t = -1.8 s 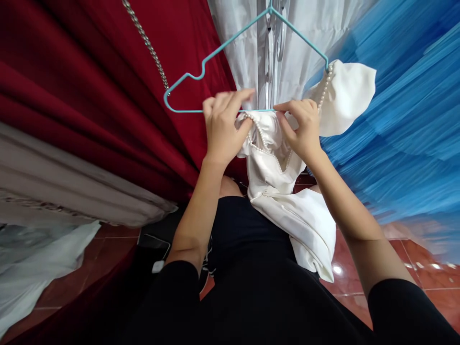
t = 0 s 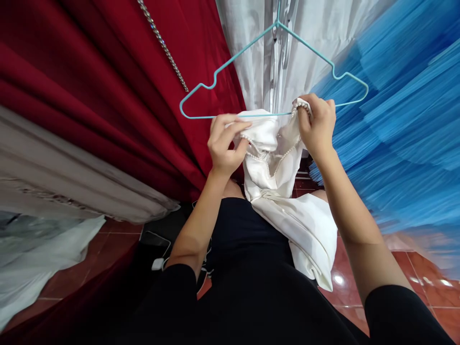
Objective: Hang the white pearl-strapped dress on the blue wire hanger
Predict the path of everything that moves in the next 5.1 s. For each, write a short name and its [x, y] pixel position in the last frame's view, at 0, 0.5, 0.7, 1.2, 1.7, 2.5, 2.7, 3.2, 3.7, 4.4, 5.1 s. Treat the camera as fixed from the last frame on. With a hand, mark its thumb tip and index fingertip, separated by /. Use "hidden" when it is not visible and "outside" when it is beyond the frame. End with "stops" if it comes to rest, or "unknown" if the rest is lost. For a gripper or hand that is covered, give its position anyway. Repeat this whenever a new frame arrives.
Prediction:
white pearl-strapped dress: [273, 184] [262, 181] [262, 183] [270, 185] [277, 179] [268, 180] [265, 179] [268, 183] [270, 184] [273, 184] [270, 187]
blue wire hanger: [275, 75] [275, 74] [274, 75] [276, 74] [273, 76] [275, 73] [274, 73] [267, 73] [267, 75] [263, 73] [278, 72]
left hand: [242, 134]/[249, 125] [167, 78]/[154, 75] [208, 62]/[191, 53] [262, 120]/[274, 120] [261, 124]/[275, 123] [253, 120]/[260, 106] [209, 100]/[208, 75] [212, 126]/[214, 122] [257, 125]/[266, 119] [247, 122]/[260, 120] [223, 144]/[226, 139]
right hand: [297, 105]/[291, 108] [295, 105]/[291, 108] [294, 107]/[290, 113] [306, 117]/[310, 121] [400, 71]/[414, 75] [279, 114]/[279, 120] [280, 113]/[280, 119] [274, 115]/[274, 121] [308, 100]/[318, 75] [318, 101]/[313, 101] [301, 116]/[296, 118]

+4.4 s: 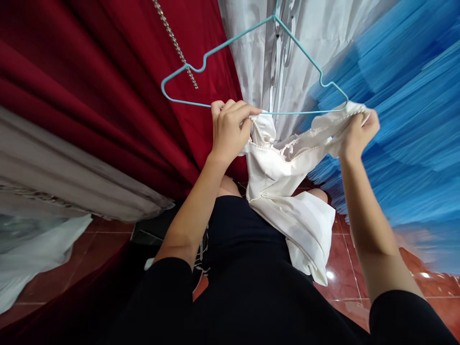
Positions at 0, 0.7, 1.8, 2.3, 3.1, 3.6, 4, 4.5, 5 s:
white pearl-strapped dress: [273, 182] [269, 185] [269, 186] [267, 184] [265, 181] [264, 178] [261, 177] [268, 184] [274, 178]
blue wire hanger: [266, 70] [281, 69] [280, 72] [280, 70] [273, 72] [277, 69] [276, 71] [271, 70] [265, 67]
left hand: [248, 119]/[260, 118] [222, 140]/[225, 136] [267, 120]/[280, 118] [265, 120]/[280, 120] [264, 119]/[274, 117] [210, 91]/[209, 71] [181, 92]/[189, 97] [246, 114]/[254, 107] [239, 114]/[250, 113]
right hand: [320, 101]/[315, 101] [302, 115]/[297, 117] [305, 123]/[299, 113] unknown

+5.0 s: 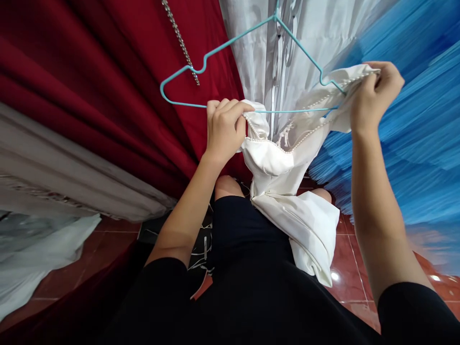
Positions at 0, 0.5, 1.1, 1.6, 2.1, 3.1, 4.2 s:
white pearl-strapped dress: [277, 179] [277, 186] [269, 187] [269, 184] [269, 183] [270, 182] hidden
blue wire hanger: [267, 69] [281, 73] [285, 72] [285, 72] [284, 70] [279, 72] [283, 72]
left hand: [242, 116]/[253, 115] [252, 120]/[264, 116] [187, 115]/[186, 117] [239, 71]/[226, 59] [264, 121]/[278, 118] [259, 121]/[270, 112] unknown
right hand: [367, 71]/[357, 73] [324, 121]/[315, 109] [318, 113]/[306, 110] [317, 114]/[306, 115] unknown

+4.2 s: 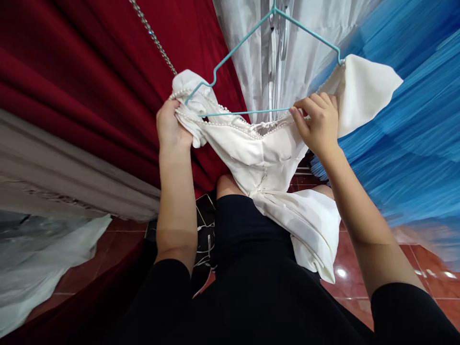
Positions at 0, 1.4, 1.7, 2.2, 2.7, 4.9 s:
blue wire hanger: [276, 65] [262, 64] [259, 66] [271, 66] [282, 64] [272, 101]
right hand: [291, 108]/[292, 114] [347, 76]/[339, 64] [366, 54]/[358, 74] [331, 120]/[323, 114] [299, 100]/[300, 112] unknown

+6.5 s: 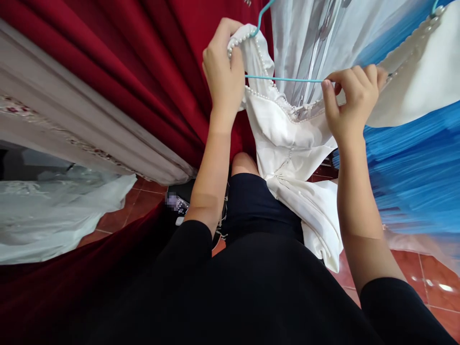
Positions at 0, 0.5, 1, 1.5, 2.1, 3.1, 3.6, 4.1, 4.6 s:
white pearl-strapped dress: [289, 163] [293, 165] [298, 167] [299, 166] [301, 169] [289, 164] [294, 167] [302, 161] [297, 163]
blue wire hanger: [338, 38] [323, 33] [330, 26] [317, 18] [342, 15] [338, 12] [341, 15] [337, 13] [329, 19]
right hand: [326, 81]/[322, 90] [324, 81]/[319, 93] [326, 83]/[316, 83] [458, 24]/[439, 21] [373, 103]/[375, 79] [353, 89]/[338, 84] [359, 99]/[353, 89] outside [445, 14]/outside

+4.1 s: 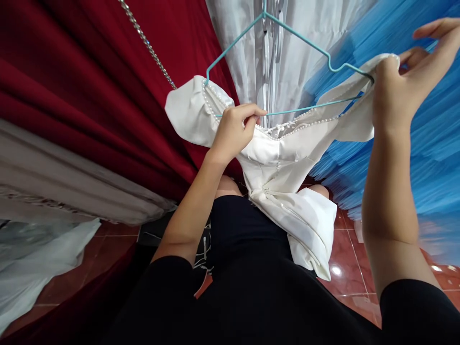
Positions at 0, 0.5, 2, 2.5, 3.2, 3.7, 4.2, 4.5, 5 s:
white pearl-strapped dress: [272, 175] [262, 179] [270, 177] [269, 182] [276, 183] [269, 184] [257, 180] [261, 180] [266, 183]
left hand: [254, 118]/[268, 119] [253, 117]/[265, 120] [252, 121]/[261, 112] [253, 120]/[265, 114] [247, 119]/[263, 113] [233, 136]/[237, 130] [147, 64]/[139, 79] [211, 69]/[206, 53] [262, 121]/[274, 119]
right hand: [392, 67]/[416, 44] [328, 72]/[331, 54] [273, 117]/[268, 114] [313, 99]/[317, 68] [346, 115]/[347, 107] [295, 116]/[286, 112] [297, 115]/[288, 111] [296, 116]/[288, 114] [300, 129]/[293, 114]

